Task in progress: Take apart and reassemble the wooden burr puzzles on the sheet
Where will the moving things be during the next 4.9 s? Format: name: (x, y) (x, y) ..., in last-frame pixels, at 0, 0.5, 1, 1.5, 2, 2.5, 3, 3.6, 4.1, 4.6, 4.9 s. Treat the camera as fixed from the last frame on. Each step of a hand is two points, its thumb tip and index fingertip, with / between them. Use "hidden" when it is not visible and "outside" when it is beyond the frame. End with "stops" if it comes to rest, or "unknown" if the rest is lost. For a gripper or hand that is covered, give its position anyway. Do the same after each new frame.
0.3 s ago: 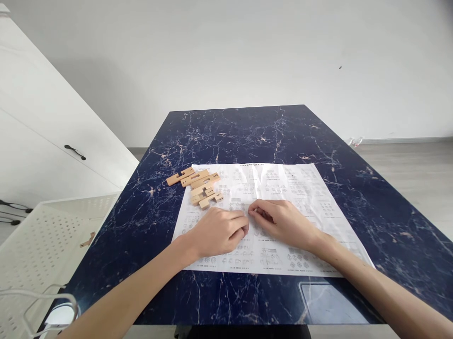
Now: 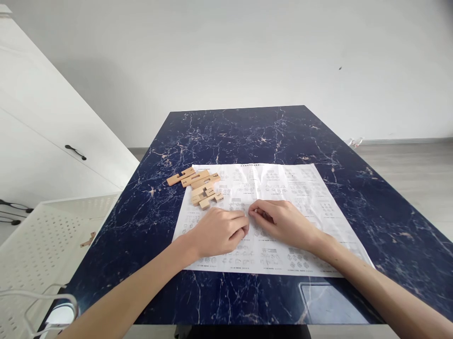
flat wooden slat with side notch: (180, 176) (180, 176) (180, 176) (180, 176) (180, 176) (184, 173) (191, 170) (196, 175) (191, 171) (247, 211) (226, 193)
flat slotted wooden slat marked 2: (195, 178) (195, 178) (195, 178) (195, 178) (195, 178) (195, 178) (201, 175) (200, 179) (193, 172) (250, 209) (229, 191)
flat notched wooden slat marked 3: (206, 181) (206, 181) (206, 181) (206, 181) (206, 181) (206, 181) (206, 181) (205, 179) (194, 173) (252, 208) (230, 188)
left hand: (241, 226)/(242, 237) (241, 226)/(243, 237) (242, 226)/(243, 237) (240, 225)/(242, 236) (208, 186)/(215, 195) (191, 173)/(181, 173) (196, 170)/(192, 176) (210, 182)/(198, 181) (197, 175)/(187, 174) (264, 217)/(256, 224) (239, 197)/(235, 189)
right hand: (255, 213)/(251, 218) (255, 213)/(251, 218) (255, 213)/(251, 219) (255, 214)/(250, 218) (253, 214)/(250, 220) (253, 213)/(251, 219) (253, 213)/(250, 219) (254, 213)/(250, 219) (253, 214)/(249, 219) (256, 214)/(260, 223) (253, 212)/(251, 218)

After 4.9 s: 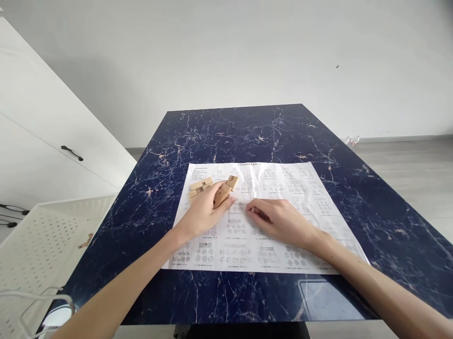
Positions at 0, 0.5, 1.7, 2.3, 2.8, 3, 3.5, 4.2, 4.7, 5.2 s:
flat wooden slat with side notch: (223, 193) hidden (222, 201) (229, 199) (234, 198) stops
flat slotted wooden slat marked 2: (225, 191) (240, 216) (248, 201) (267, 178) (257, 187) (260, 186) (263, 182) (258, 178) (258, 175) (255, 177)
flat notched wooden slat marked 3: (227, 188) (254, 198) (253, 203) (253, 203) (250, 217) (248, 216) (254, 217) (237, 188) stops
left hand: (236, 197)/(232, 189) (235, 193)/(243, 182) (226, 185)/(239, 181) (235, 206)/(247, 188) (259, 235)/(238, 221) (253, 231)/(241, 219) (249, 226)/(244, 222) (232, 189)/(230, 210) (236, 192)/(240, 200) (236, 192)/(240, 205)
right hand: (250, 212)/(249, 217) (261, 192)/(260, 196) (250, 206)/(249, 198) (266, 179)/(268, 176) (256, 188)/(258, 186) (259, 186)/(261, 185) (263, 185)/(261, 181) (265, 185)/(255, 176) (266, 188)/(259, 173) (268, 191)/(266, 185)

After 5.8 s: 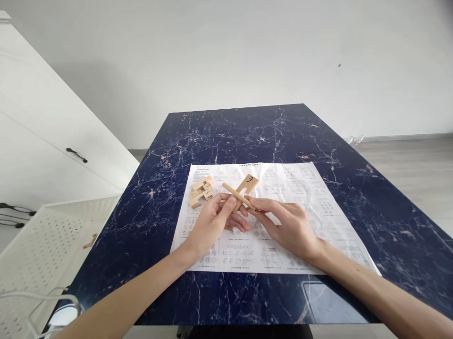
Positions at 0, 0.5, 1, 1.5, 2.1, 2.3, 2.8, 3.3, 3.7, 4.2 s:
flat wooden slat with side notch: (236, 199) (236, 199) (245, 212) (259, 179) (243, 197) (243, 202) (243, 204) (245, 211) (267, 172) (304, 168)
flat slotted wooden slat marked 2: (238, 195) (227, 185) (225, 184) (224, 183) (244, 201) (251, 209) (252, 209) (257, 214) (270, 171) (309, 169)
flat notched wooden slat marked 3: (243, 191) (229, 178) (227, 178) (227, 178) (244, 187) (251, 194) (250, 195) (251, 208) (268, 173) (303, 167)
left hand: (240, 197)/(242, 205) (228, 187)/(233, 193) (224, 185)/(228, 194) (225, 186)/(229, 191) (240, 199)/(244, 209) (246, 208)/(253, 215) (247, 213)/(257, 210) (256, 230)/(257, 246) (256, 220)/(260, 236) (260, 229)/(260, 237)
right hand: (255, 211)/(249, 208) (248, 217)/(243, 200) (246, 218)/(247, 211) (268, 186)/(258, 194) (256, 204)/(255, 207) (254, 208)/(253, 211) (257, 208)/(254, 212) (260, 211)/(254, 213) (276, 179)/(269, 183) (298, 166)/(302, 168)

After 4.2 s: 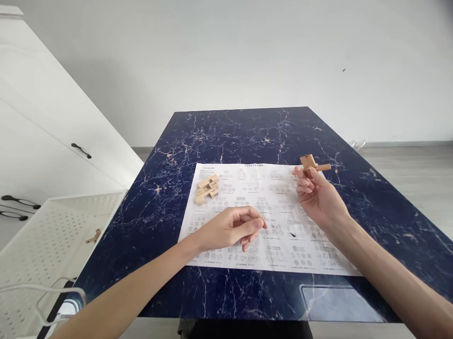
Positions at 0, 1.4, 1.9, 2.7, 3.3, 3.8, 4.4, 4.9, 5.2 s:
notched square wooden bar with line mark: (207, 196) (245, 216) (239, 218) (243, 222) (249, 212) (249, 212) (249, 212) (252, 208) (253, 208)
notched square wooden bar: (207, 188) (246, 208) (242, 209) (248, 205) (253, 200) (266, 182) (264, 183) (265, 182) (271, 177)
notched square wooden bar: (207, 182) (248, 201) (244, 200) (238, 200) (231, 195) (237, 192) (230, 193) stops
left hand: (267, 225)/(266, 233) (260, 224)/(250, 193) (232, 191)/(231, 191) (248, 203)/(245, 201) (237, 195)/(234, 195) (236, 192)/(233, 189) (244, 201)/(238, 199) (255, 214)/(247, 208) (258, 208)/(251, 207)
right hand: (303, 166)/(307, 168) (267, 188)/(270, 201) (252, 223)/(246, 213) (251, 224)/(248, 215) (260, 204)/(262, 202) (273, 183)/(273, 191) (272, 185)/(271, 192) (274, 183)/(273, 191) (279, 182)/(274, 185)

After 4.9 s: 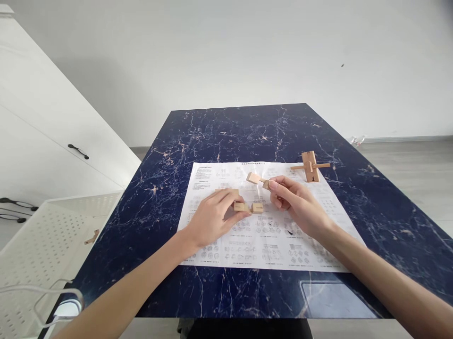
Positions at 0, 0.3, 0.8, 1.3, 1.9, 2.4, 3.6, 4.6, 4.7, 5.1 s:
notched square wooden bar with line mark: (248, 207) (248, 208) (245, 208) (247, 210) (245, 214) (243, 213) (246, 223) (225, 182) (236, 189) (241, 204)
notched square wooden bar: (260, 181) (265, 177) (255, 199) (252, 202) (244, 207) (243, 207) (245, 212) (224, 182) (233, 187) (237, 190)
notched square wooden bar: (232, 192) (232, 192) (232, 192) (232, 192) (232, 192) (232, 192) (232, 192) (232, 192) (245, 195) (250, 201)
left hand: (251, 213)/(243, 208) (253, 208)/(247, 206) (244, 197)/(255, 206) (247, 201)/(259, 196) (242, 191)/(261, 204) (247, 202)/(254, 190) (249, 211)/(248, 210) (229, 181)/(234, 192) (239, 189)/(243, 198) (243, 196)/(246, 190)
right hand: (270, 182)/(269, 190) (274, 180)/(270, 184) (267, 194)/(262, 194) (263, 197)/(258, 197) (255, 209)/(246, 198) (256, 211)/(248, 202) (253, 213)/(255, 213) (254, 204)/(252, 195) (250, 211)/(246, 195) (251, 207)/(247, 206)

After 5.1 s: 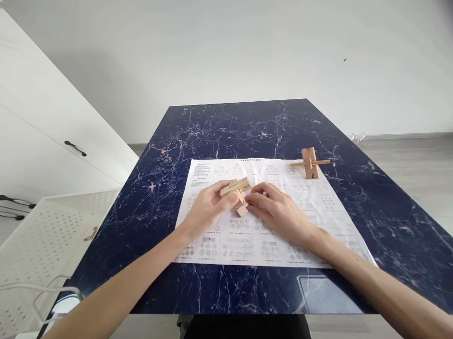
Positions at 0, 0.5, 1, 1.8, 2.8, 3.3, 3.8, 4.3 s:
notched square wooden bar with line mark: (239, 202) (242, 200) (243, 198) (246, 203) (250, 212) (253, 221) (252, 217) (248, 215)
notched square wooden bar: (235, 187) (240, 192) (241, 191) (245, 198) (248, 207) (252, 216) (249, 210) (246, 207)
notched square wooden bar: (248, 199) (257, 201) (257, 207) (255, 207) (259, 215) (257, 224) (257, 217) (251, 214)
left hand: (241, 194)/(244, 187) (256, 218)/(245, 184) (256, 212)/(246, 185) (259, 225)/(250, 188) (262, 237)/(257, 194) (261, 246)/(265, 201) (262, 245)/(258, 197) (257, 238)/(254, 199)
right hand: (250, 204)/(245, 204) (264, 192)/(258, 208) (255, 200)/(244, 194) (260, 207)/(241, 203) (262, 225)/(244, 192) (261, 239)/(247, 186) (260, 220)/(245, 197) (253, 215)/(246, 201)

